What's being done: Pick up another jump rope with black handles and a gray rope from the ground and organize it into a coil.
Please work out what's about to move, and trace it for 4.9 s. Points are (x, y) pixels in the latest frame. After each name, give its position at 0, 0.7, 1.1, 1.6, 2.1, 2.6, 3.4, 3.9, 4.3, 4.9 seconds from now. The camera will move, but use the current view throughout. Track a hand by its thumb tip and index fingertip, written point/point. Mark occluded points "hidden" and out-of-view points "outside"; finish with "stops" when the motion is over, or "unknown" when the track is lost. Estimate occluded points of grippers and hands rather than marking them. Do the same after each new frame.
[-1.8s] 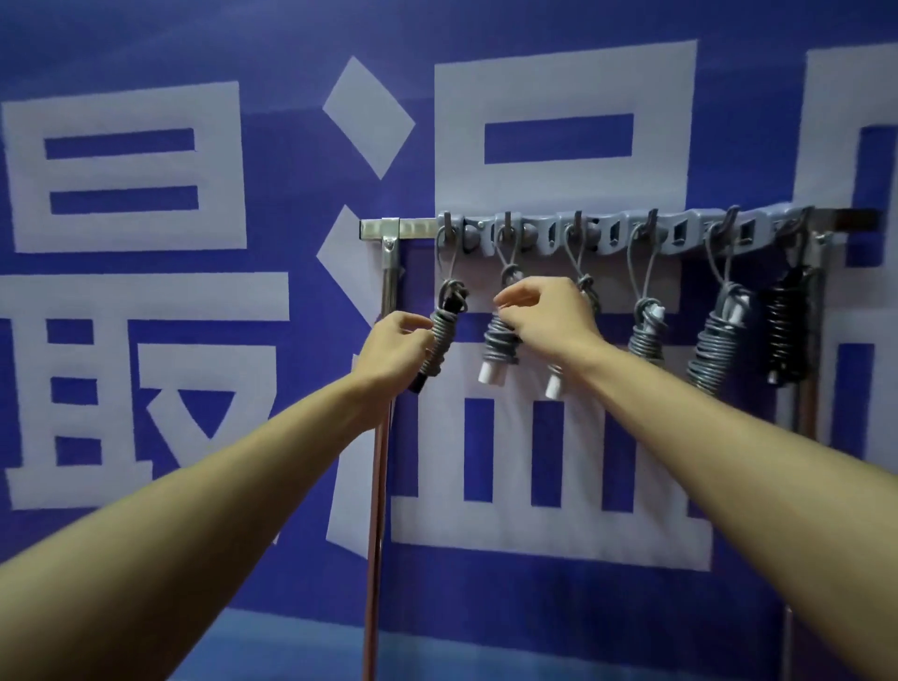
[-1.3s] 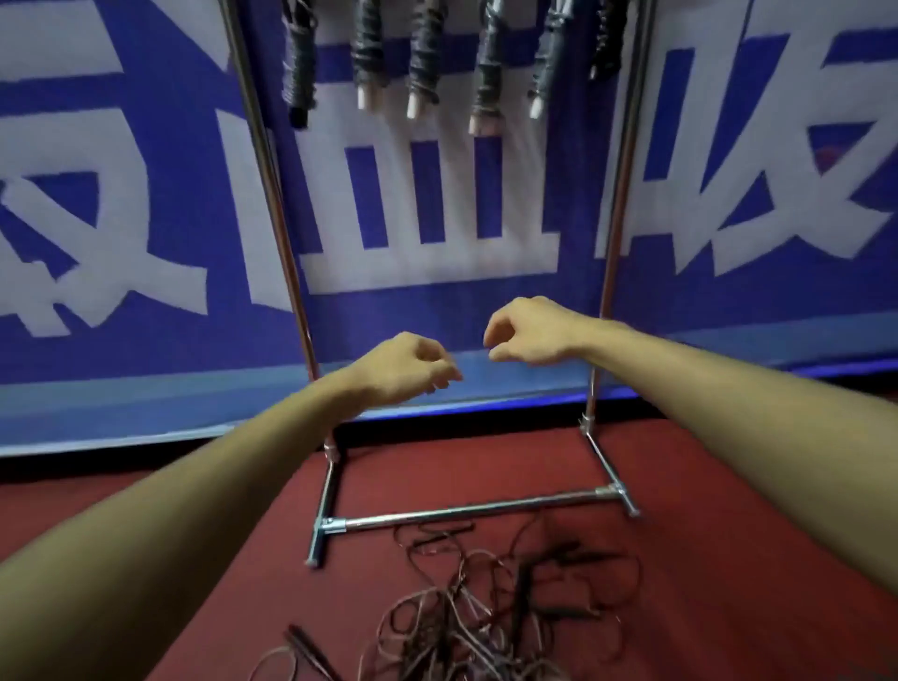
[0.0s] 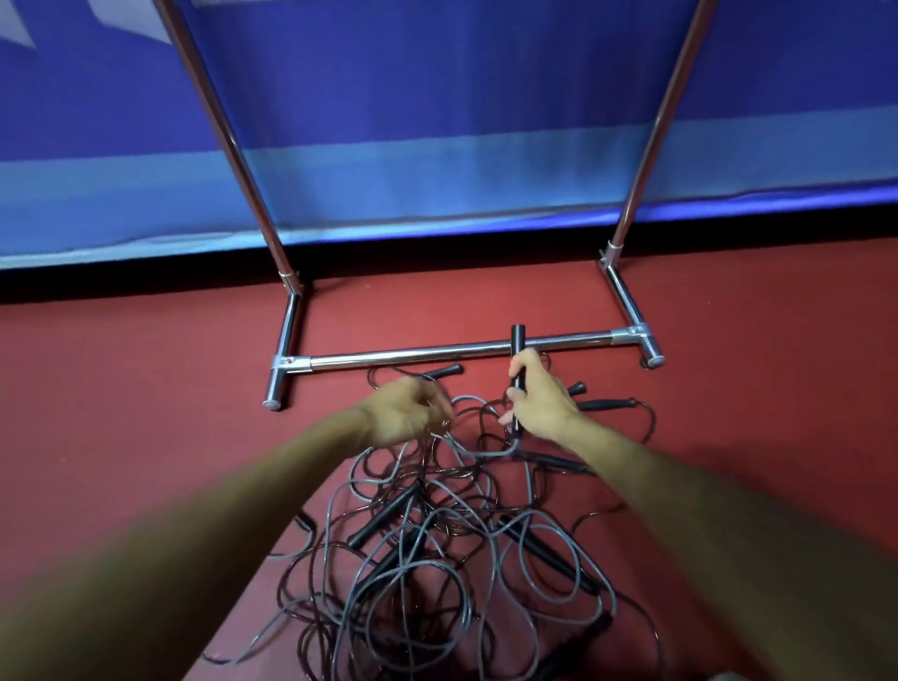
gray jump rope with black handles: (516, 400) hidden (135, 43) (274, 226) (375, 305) (3, 186) (342, 392) (174, 242) (187, 268) (435, 391)
left hand: (433, 420)/(448, 429) (309, 205)/(339, 154) (259, 72)/(258, 151) (335, 273)/(351, 309) (468, 338)/(464, 370) (221, 128)/(250, 149) (478, 333)/(492, 337) (301, 157)/(325, 180) (278, 201)/(303, 215) (505, 343)/(529, 327)
right hand: (514, 395)/(510, 381) (377, 91)/(416, 93) (373, 364)/(404, 379) (435, 150)/(413, 164) (527, 79)/(520, 86) (429, 352)/(359, 360) (485, 76)/(508, 60) (459, 302)/(391, 310) (416, 274)/(409, 277) (553, 80)/(566, 82)

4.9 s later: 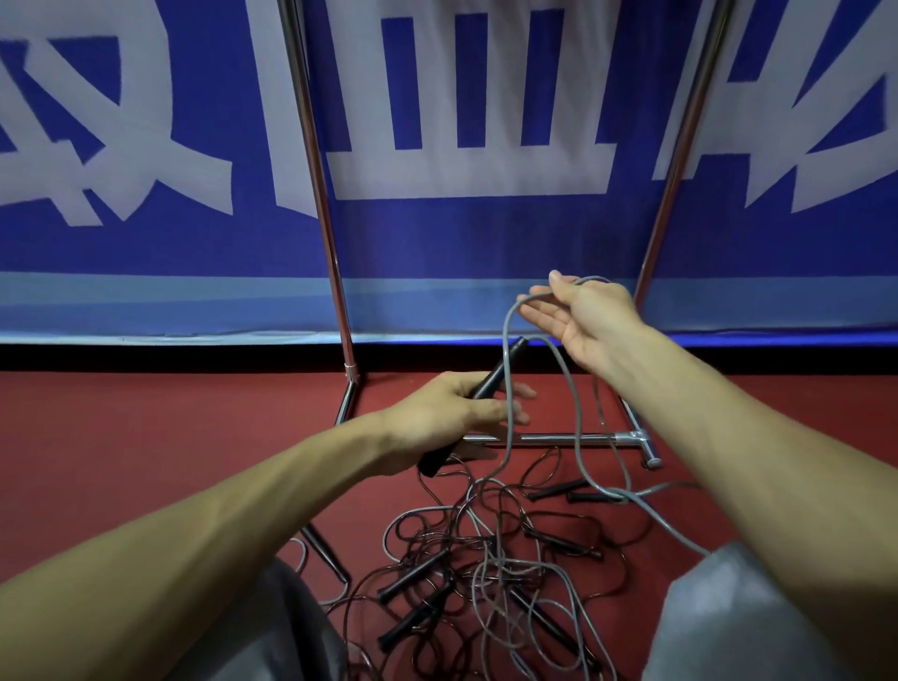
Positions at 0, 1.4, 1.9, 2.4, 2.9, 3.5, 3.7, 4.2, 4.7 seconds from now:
gray jump rope with black handles: (491, 400) (446, 385) (441, 359) (365, 324) (453, 389) (404, 340) (384, 343) (467, 404) (442, 362)
left hand: (518, 409)/(532, 402) (456, 370)/(466, 362) (457, 322)/(464, 321) (345, 270)/(350, 268) (472, 395)/(491, 379) (408, 286)/(406, 280) (370, 282)/(371, 281) (479, 422)/(489, 420) (458, 322)/(458, 328)
right hand: (548, 276)/(553, 279) (508, 304)/(495, 281) (512, 323)/(501, 318) (477, 388)/(470, 392) (519, 275)/(524, 273) (503, 411)/(453, 411) (482, 427)/(468, 429) (525, 284)/(519, 270) (520, 338)/(506, 312)

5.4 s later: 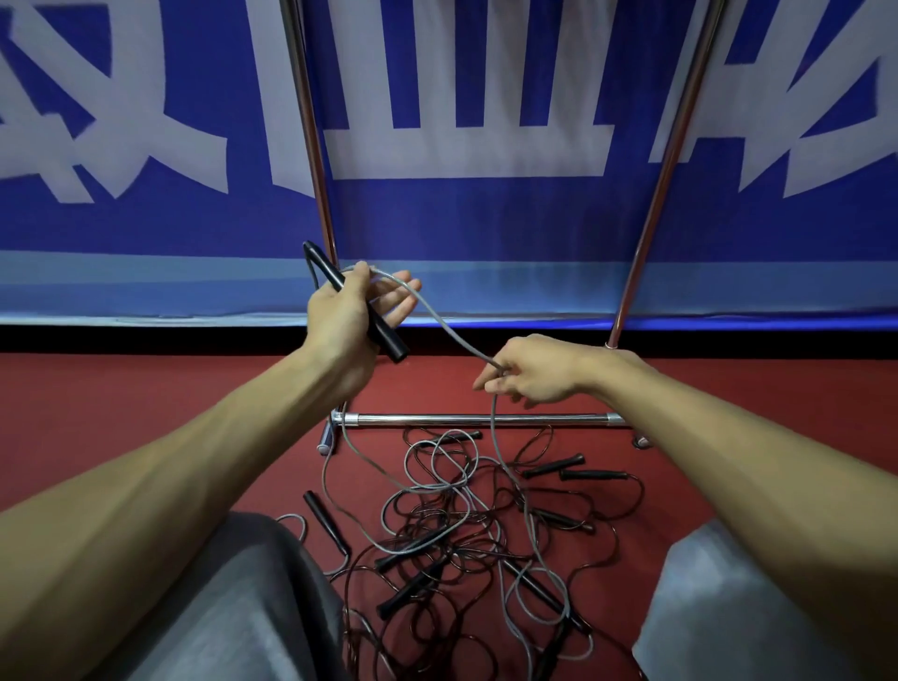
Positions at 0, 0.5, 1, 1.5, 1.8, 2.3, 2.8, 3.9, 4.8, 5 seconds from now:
gray jump rope with black handles: (393, 323) (467, 372) (450, 352) (412, 329) (430, 364) (494, 380) (476, 373) (476, 344) (466, 265) (419, 250)
left hand: (367, 265)/(381, 272) (494, 373)/(502, 368) (467, 303)/(471, 298) (390, 246)/(397, 251) (405, 304)/(408, 312) (500, 383)/(523, 375) (502, 332)/(517, 356) (466, 349)/(434, 346) (459, 284)/(429, 316) (422, 259)/(402, 291)
right hand: (486, 383)/(477, 390) (527, 252)/(525, 254) (510, 327)/(492, 316) (493, 393)/(483, 405) (515, 339)/(487, 349) (541, 284)/(534, 269) (534, 295)/(522, 281) (473, 309)/(509, 339) (500, 235)/(502, 310) (450, 333)/(472, 360)

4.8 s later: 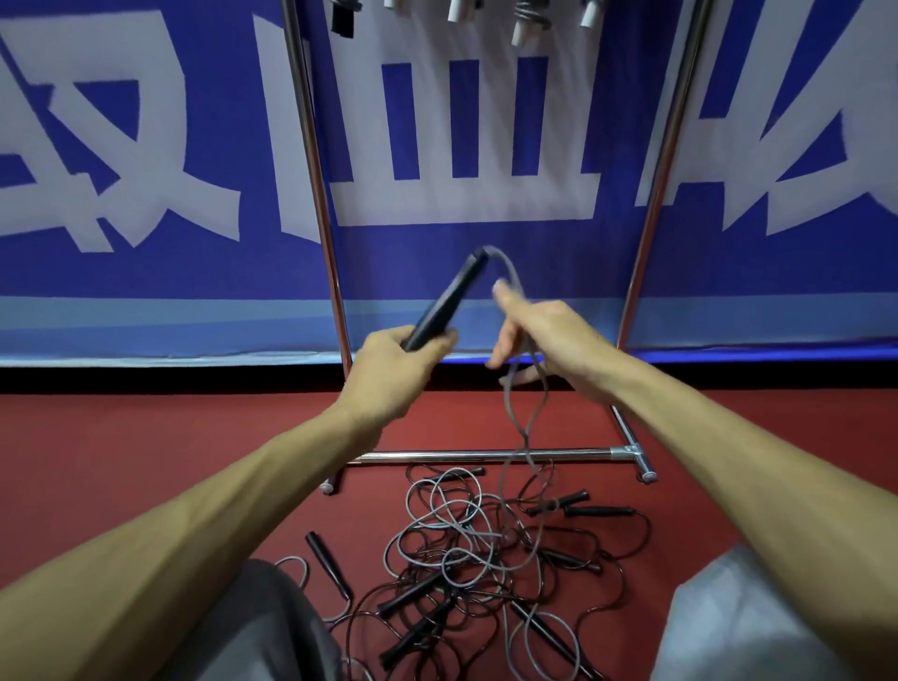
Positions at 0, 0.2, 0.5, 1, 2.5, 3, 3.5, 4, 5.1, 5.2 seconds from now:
gray jump rope with black handles: (460, 312) (416, 298) (394, 320) (399, 327) (436, 366) (476, 421) (503, 382) (471, 329) (482, 448) (494, 450)
left hand: (453, 329)/(426, 359) (419, 305)/(401, 336) (395, 298)/(394, 334) (411, 310)/(401, 331) (391, 346)/(405, 351) (458, 379)/(418, 425) (487, 374)/(476, 390) (450, 364)/(462, 348) (446, 464)/(445, 443) (469, 476)/(464, 449)
right hand: (490, 284)/(495, 353) (446, 375)/(468, 401) (430, 419)/(454, 435) (447, 448)/(469, 436) (435, 423)/(448, 424) (466, 395)/(484, 388) (482, 347)/(507, 363) (500, 339)/(488, 353) (471, 377)/(511, 365) (475, 375)/(515, 369)

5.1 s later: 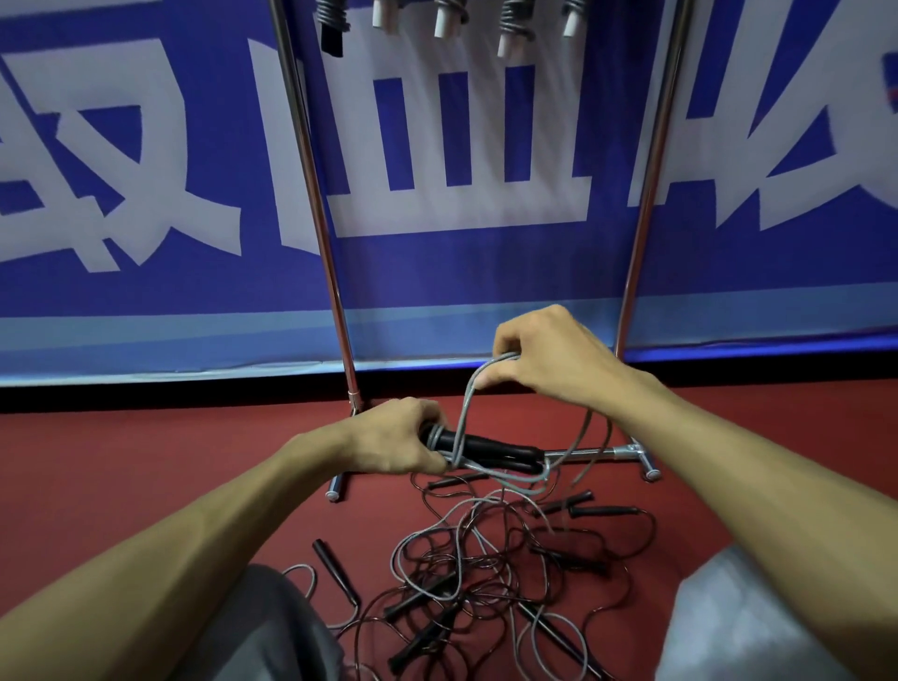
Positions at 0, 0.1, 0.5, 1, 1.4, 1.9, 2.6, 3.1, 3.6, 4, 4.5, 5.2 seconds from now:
gray jump rope with black handles: (480, 449) (491, 450) (489, 372) (426, 347) (458, 427) (495, 436) (424, 346) (441, 419) (493, 398) (434, 340) (440, 374) (495, 403)
left hand: (445, 466)/(444, 446) (468, 477)/(462, 450) (461, 411)/(456, 412) (414, 360)/(413, 361) (431, 450)/(434, 411) (492, 467)/(459, 446) (413, 346)/(411, 354) (425, 442)/(419, 408) (475, 419)/(461, 412) (424, 333)/(446, 334) (436, 394)/(426, 372) (494, 423)/(487, 416)
right hand: (466, 380)/(505, 367) (470, 378)/(510, 371) (510, 357)/(509, 364) (499, 457)/(497, 448) (492, 400)/(459, 416) (485, 391)/(505, 382) (503, 477)/(504, 461) (462, 398)/(459, 415) (490, 364)/(504, 372) (475, 382)/(467, 389) (468, 432)/(478, 431) (497, 367)/(514, 380)

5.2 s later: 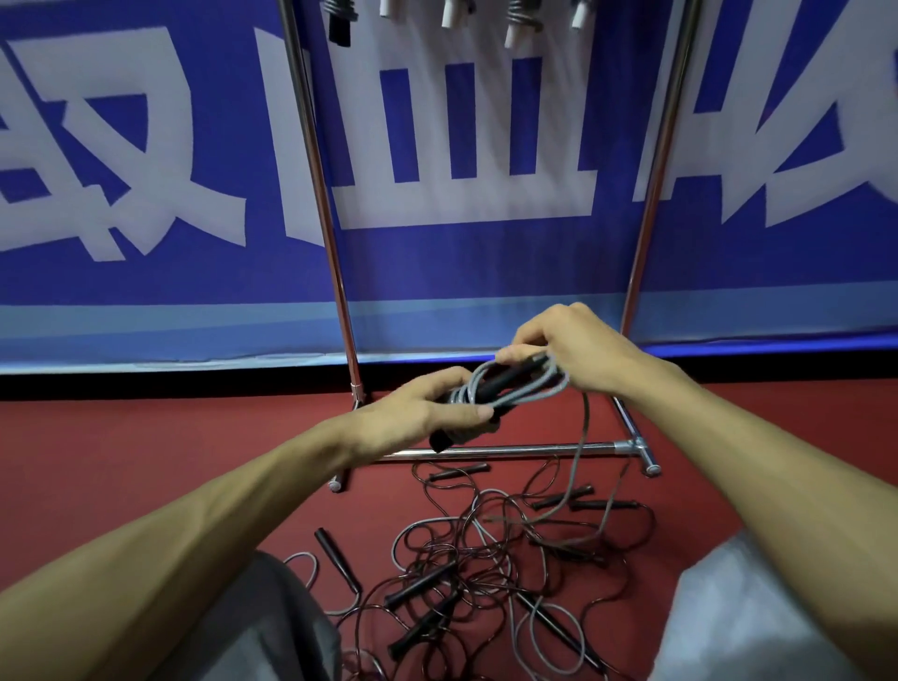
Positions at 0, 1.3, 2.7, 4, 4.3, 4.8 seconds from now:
gray jump rope with black handles: (498, 393) (492, 436) (459, 410) (424, 368) (455, 426) (459, 423)
left hand: (497, 413)/(490, 406) (483, 456)/(492, 430) (452, 424)/(457, 389) (434, 360)/(423, 346) (447, 446)/(459, 400) (488, 415)/(492, 404)
right hand: (500, 358)/(517, 372) (481, 383)/(481, 372) (472, 386)/(467, 402) (464, 406)/(455, 414) (469, 399)/(454, 403) (465, 372)/(492, 383)

